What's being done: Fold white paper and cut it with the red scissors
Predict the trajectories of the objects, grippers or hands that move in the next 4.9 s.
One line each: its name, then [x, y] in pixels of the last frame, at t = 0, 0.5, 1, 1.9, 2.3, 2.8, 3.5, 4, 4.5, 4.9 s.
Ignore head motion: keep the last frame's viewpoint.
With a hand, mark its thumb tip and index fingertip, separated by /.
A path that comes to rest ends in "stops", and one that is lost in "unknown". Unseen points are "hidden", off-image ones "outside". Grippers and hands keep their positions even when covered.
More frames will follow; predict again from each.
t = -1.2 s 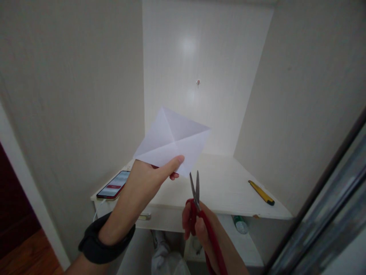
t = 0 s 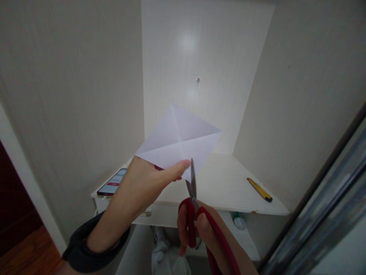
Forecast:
square white paper: [181, 142] [182, 143] [183, 143] [184, 142] [184, 142] [185, 142] [191, 141] stops
left hand: [190, 160]/[177, 176] [190, 161]/[179, 176] [192, 161]/[179, 176] [191, 161]/[178, 176] [190, 162]/[179, 174] [191, 161]/[183, 167] [188, 173]/[176, 192] [188, 173]/[174, 197] stops
right hand: [199, 212]/[187, 238] [199, 212]/[187, 240] [200, 214]/[186, 243] [211, 215]/[185, 243] [210, 215]/[186, 244] [208, 214]/[186, 246] [201, 210]/[188, 243] [200, 213]/[189, 249] [202, 212]/[193, 258] [202, 213]/[194, 260]

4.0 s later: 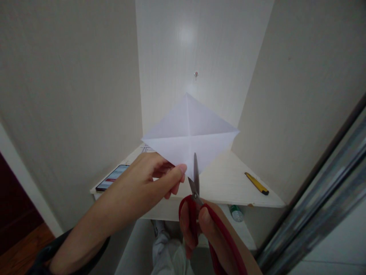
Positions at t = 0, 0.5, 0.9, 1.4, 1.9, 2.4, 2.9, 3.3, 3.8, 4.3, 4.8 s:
square white paper: [189, 136] [189, 135] [191, 135] [190, 135] [190, 135] [190, 135] [191, 134] [191, 135] [193, 135] [194, 137] [197, 139]
right hand: [200, 207]/[189, 241] [201, 206]/[193, 250] [201, 207]/[193, 252] [203, 212]/[193, 252] [203, 212]/[193, 250] [198, 210]/[195, 252] [198, 211]/[193, 250] [196, 211]/[193, 251] [199, 220]/[185, 244] [204, 239]/[178, 236] [196, 218]/[183, 238]

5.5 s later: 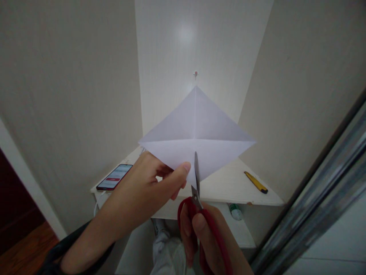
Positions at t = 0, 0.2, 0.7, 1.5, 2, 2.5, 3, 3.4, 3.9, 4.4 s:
right hand: [193, 212]/[181, 240] [193, 211]/[182, 239] [191, 210]/[183, 241] [190, 211]/[182, 240] [196, 227]/[182, 229] [217, 261]/[177, 236] [194, 223]/[182, 242] [189, 213]/[180, 239] [192, 221]/[180, 245] [193, 220]/[179, 243]

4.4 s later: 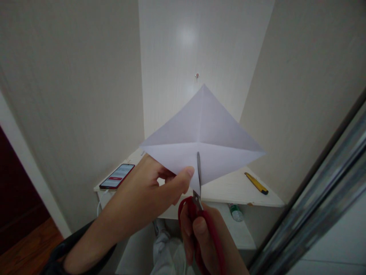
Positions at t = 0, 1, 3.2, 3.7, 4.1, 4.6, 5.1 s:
square white paper: [199, 142] [201, 145] [200, 151] stops
red-handled scissors: [198, 203] [196, 208] [200, 222] [200, 219] stops
left hand: [187, 169]/[173, 193] [186, 174]/[176, 192] [188, 164]/[170, 192] [185, 162]/[172, 192] unknown
right hand: [195, 217]/[181, 238] [186, 202]/[179, 225] [205, 244]/[180, 252] [207, 241]/[184, 257] [199, 236]/[180, 257] [199, 230]/[180, 254] [197, 231]/[178, 257]

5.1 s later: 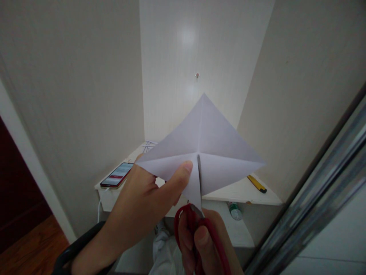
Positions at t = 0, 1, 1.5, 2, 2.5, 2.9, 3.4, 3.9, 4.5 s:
square white paper: [198, 152] [188, 151] [194, 188] [207, 162] [191, 151] [180, 141] [180, 142] [172, 135] [178, 140]
red-handled scissors: [198, 214] [197, 220] [243, 188] [256, 183] [230, 189] [218, 192] [216, 194] [206, 197] [204, 192]
left hand: [186, 163]/[175, 189] [178, 160]/[173, 165] [181, 186]/[185, 193] [182, 163]/[174, 177] [190, 179]/[173, 201] [183, 168]/[168, 193] [182, 169]/[164, 197] [179, 163]/[167, 192] [189, 162]/[184, 183]
right hand: [197, 226]/[179, 251] [194, 231]/[184, 245] [229, 202]/[216, 211] [221, 182]/[226, 192] [223, 197]/[207, 207] [199, 197]/[197, 209] [224, 195]/[189, 203] [229, 229]/[175, 214] [188, 205]/[176, 203]

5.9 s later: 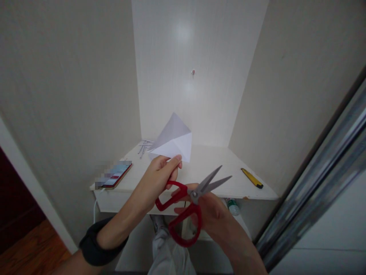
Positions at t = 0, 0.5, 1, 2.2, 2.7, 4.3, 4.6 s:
square white paper: [174, 140] [172, 139] [169, 129] [185, 147] [186, 150] [185, 147] [185, 146]
red-handled scissors: [193, 198] [210, 198] [207, 205] [196, 196] hidden [197, 197] [197, 197]
left hand: [182, 155]/[181, 171] [180, 154]/[180, 169] [177, 161]/[176, 196] [188, 172]/[177, 208] [187, 171]/[177, 208] [189, 171]/[175, 203] [189, 171]/[176, 203]
right hand: [193, 216]/[183, 190] [197, 229]/[188, 201] [224, 232]/[187, 214] [212, 215]/[172, 207] unknown

